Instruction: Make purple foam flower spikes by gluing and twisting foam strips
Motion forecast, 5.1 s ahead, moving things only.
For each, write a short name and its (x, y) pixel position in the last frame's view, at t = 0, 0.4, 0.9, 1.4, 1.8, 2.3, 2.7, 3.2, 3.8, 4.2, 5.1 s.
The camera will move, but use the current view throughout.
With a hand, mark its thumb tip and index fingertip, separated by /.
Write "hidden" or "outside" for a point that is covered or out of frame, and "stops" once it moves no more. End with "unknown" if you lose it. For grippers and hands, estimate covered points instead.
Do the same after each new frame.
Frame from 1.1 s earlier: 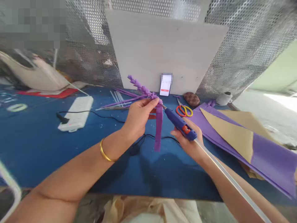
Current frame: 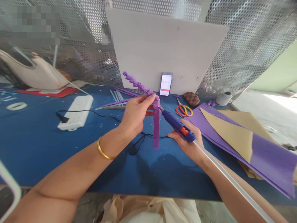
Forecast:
purple foam flower spike with trailing strip: (147, 91) (145, 90) (144, 88) (139, 87) (154, 95) (171, 111) (180, 118) (185, 118) (184, 121) (180, 122) (177, 122)
blue hot glue gun: (178, 126) (177, 126) (176, 127) (177, 124) (176, 121) (174, 121) stops
left hand: (158, 94)/(159, 98) (157, 93)/(157, 97) (155, 91)/(155, 95) (150, 90)/(150, 94) (163, 98)/(163, 104) (179, 118)/(178, 122) (185, 129)/(181, 134) (185, 129)/(183, 136) (183, 139)/(183, 144) (182, 139)/(182, 142) (183, 139)/(180, 138)
right hand: (168, 132)/(178, 136) (167, 133)/(178, 137) (167, 134)/(179, 138) (167, 132)/(175, 131) (176, 128)/(179, 124) (182, 115)/(178, 113) (180, 124)/(179, 121) (185, 126)/(181, 121) (184, 131)/(184, 131) (176, 132)/(178, 128) (173, 130)/(180, 128)

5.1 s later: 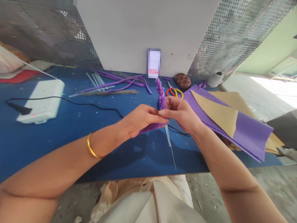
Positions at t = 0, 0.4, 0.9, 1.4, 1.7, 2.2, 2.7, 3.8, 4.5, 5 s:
purple foam flower spike with trailing strip: (163, 103) (163, 106) (168, 102) (173, 103) (173, 103) (169, 103) (167, 102) (174, 103) (170, 102) (167, 100)
right hand: (158, 112)/(167, 111) (169, 104)/(164, 101) (171, 115)/(164, 107) (172, 114)/(167, 106) (171, 116)/(166, 111) (161, 114)/(166, 111) (164, 104)/(163, 110) (173, 113)/(167, 109) (164, 116)/(165, 114) (163, 110)/(163, 110)

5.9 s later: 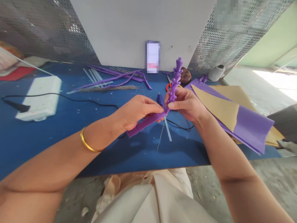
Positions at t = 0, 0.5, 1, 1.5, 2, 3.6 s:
purple foam flower spike with trailing strip: (173, 92) (170, 92) (165, 94) (147, 76) (142, 78) (133, 80)
left hand: (166, 110)/(166, 115) (164, 111)/(164, 117) (167, 114)/(164, 115) (158, 89)/(157, 90) (158, 87)/(157, 91) (144, 81)/(147, 84)
right hand: (168, 107)/(168, 101) (163, 110)/(168, 106) (158, 107)/(163, 105) (156, 103)/(158, 109) (157, 105)/(157, 110) (173, 89)/(174, 95)

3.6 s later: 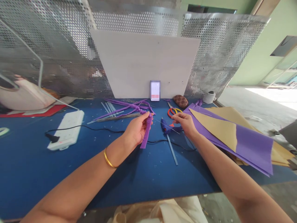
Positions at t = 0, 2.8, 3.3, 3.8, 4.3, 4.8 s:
purple foam flower spike with trailing strip: (143, 112) (143, 110) (139, 109) (128, 105) (137, 107) (137, 107)
left hand: (151, 112)/(153, 114) (148, 112)/(151, 113) (147, 109)/(148, 111) (138, 104)/(139, 105) (148, 107)/(149, 110) (149, 108)/(150, 110)
right hand: (174, 115)/(175, 120) (226, 96)/(218, 114) (179, 132)/(170, 127) (174, 136)/(171, 134) (164, 135)/(166, 133) (163, 136)/(166, 134)

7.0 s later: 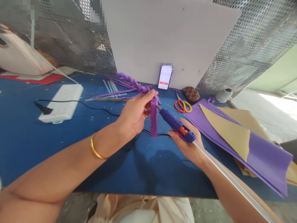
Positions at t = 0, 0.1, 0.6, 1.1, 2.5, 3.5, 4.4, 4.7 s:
purple foam flower spike with trailing strip: (142, 89) (142, 89) (140, 88) (139, 87) (145, 90) (182, 116) (180, 120) (182, 120)
blue hot glue gun: (177, 125) (177, 125) (175, 126) (174, 127) (174, 119) (175, 117) stops
left hand: (157, 88)/(157, 95) (157, 88)/(157, 94) (157, 88)/(154, 92) (156, 87)/(153, 90) (158, 90)/(158, 95) (185, 131)/(183, 133) (182, 137)/(181, 140) (181, 138)/(179, 142)
right hand: (168, 132)/(177, 132) (167, 133)/(177, 134) (167, 134)/(179, 136) (167, 134)/(180, 137) (171, 126)/(176, 123) (180, 125)/(177, 120) (182, 126)/(177, 124) (180, 128)/(179, 128)

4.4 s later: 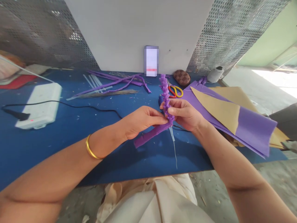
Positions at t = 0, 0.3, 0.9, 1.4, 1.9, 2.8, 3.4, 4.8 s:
purple foam flower spike with trailing strip: (166, 104) (168, 103) (168, 102) (167, 104) (162, 106) (163, 103) (175, 97) (168, 101)
left hand: (170, 121)/(169, 124) (169, 122)/(169, 126) (169, 121)/(168, 125) (171, 125)/(168, 125) (170, 127)/(167, 127) (171, 119)/(170, 121) (170, 116)/(170, 120) (167, 118)/(167, 121)
right hand: (168, 110)/(164, 109) (166, 111)/(166, 112) (161, 113)/(166, 111) (158, 113)/(171, 114) (155, 117)/(170, 114) (164, 113)/(163, 113) (174, 105)/(170, 106) (162, 112)/(167, 110)

